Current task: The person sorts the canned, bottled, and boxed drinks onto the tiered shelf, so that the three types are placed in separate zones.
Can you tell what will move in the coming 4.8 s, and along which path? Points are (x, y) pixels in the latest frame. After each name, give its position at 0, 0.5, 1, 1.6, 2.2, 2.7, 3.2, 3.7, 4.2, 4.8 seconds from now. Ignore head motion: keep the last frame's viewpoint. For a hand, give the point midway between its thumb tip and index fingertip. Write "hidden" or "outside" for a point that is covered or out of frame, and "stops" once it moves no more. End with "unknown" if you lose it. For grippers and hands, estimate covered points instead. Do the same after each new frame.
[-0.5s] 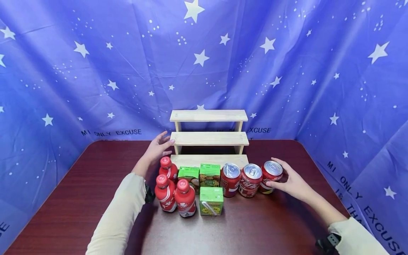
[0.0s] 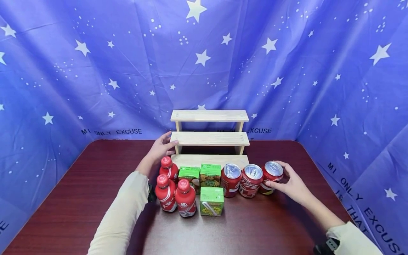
red cola can with yellow patch: (271, 178) (271, 178) (274, 173) (275, 150) (257, 129) (237, 115) (223, 108) (214, 106) (203, 105) (198, 106)
right hand: (274, 173) (274, 173) (277, 167) (280, 144) (261, 120) (240, 106) (226, 98) (216, 95) (205, 93) (200, 95)

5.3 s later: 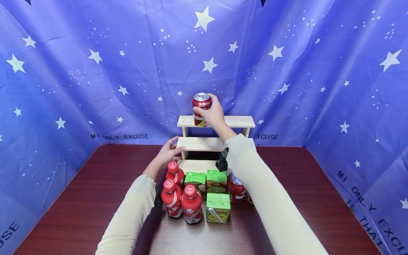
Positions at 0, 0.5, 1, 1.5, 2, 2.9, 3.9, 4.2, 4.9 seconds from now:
right hand: (203, 100) (201, 98) (201, 100) (201, 101) (204, 101) (214, 117) (238, 144) (248, 154) (264, 175)

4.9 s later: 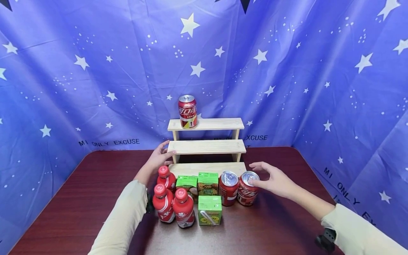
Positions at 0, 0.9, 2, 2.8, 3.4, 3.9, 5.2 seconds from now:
red cola can with pinkish picture: (248, 188) (249, 190) (250, 190) (250, 190) (254, 184) (256, 175) (239, 139)
right hand: (253, 175) (254, 186) (253, 185) (253, 186) (258, 179) (261, 169) (243, 132)

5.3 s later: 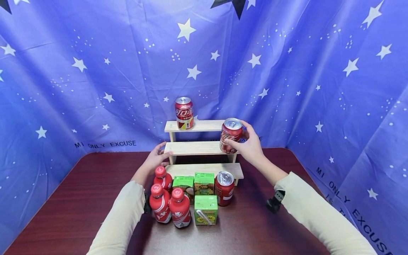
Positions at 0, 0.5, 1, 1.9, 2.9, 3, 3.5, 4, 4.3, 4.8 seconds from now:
red cola can with pinkish picture: (231, 136) (225, 127) (220, 120) (212, 114) (206, 114) stops
right hand: (235, 130) (229, 121) (224, 113) (215, 106) (210, 107) (210, 107) (208, 106) (208, 105) (213, 108) (221, 127)

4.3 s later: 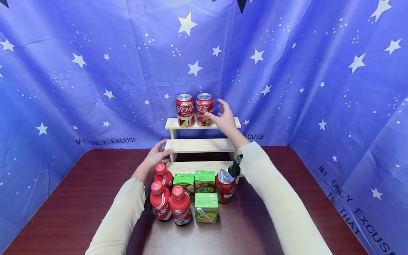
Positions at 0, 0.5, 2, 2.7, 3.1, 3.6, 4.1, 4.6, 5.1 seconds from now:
red cola can with barcode: (225, 186) (225, 186) (225, 186) (225, 186) (225, 186) (225, 186) (228, 184) (233, 176) (240, 161)
right hand: (215, 105) (222, 125) (232, 183) (229, 185) (228, 184) (228, 184) (230, 182) (236, 174) (244, 159)

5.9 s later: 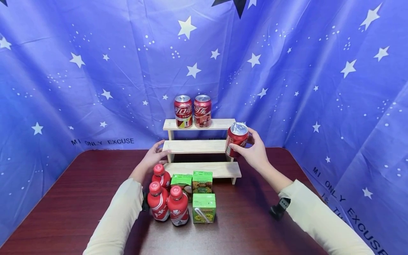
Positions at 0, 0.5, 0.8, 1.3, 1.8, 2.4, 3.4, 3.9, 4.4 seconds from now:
red cola can with barcode: (237, 140) (234, 129) (232, 122) (229, 118) (227, 115) (225, 114) (220, 111) stops
right hand: (241, 137) (238, 125) (236, 118) (234, 113) (231, 110) (229, 108) (225, 105) (227, 106) (230, 111)

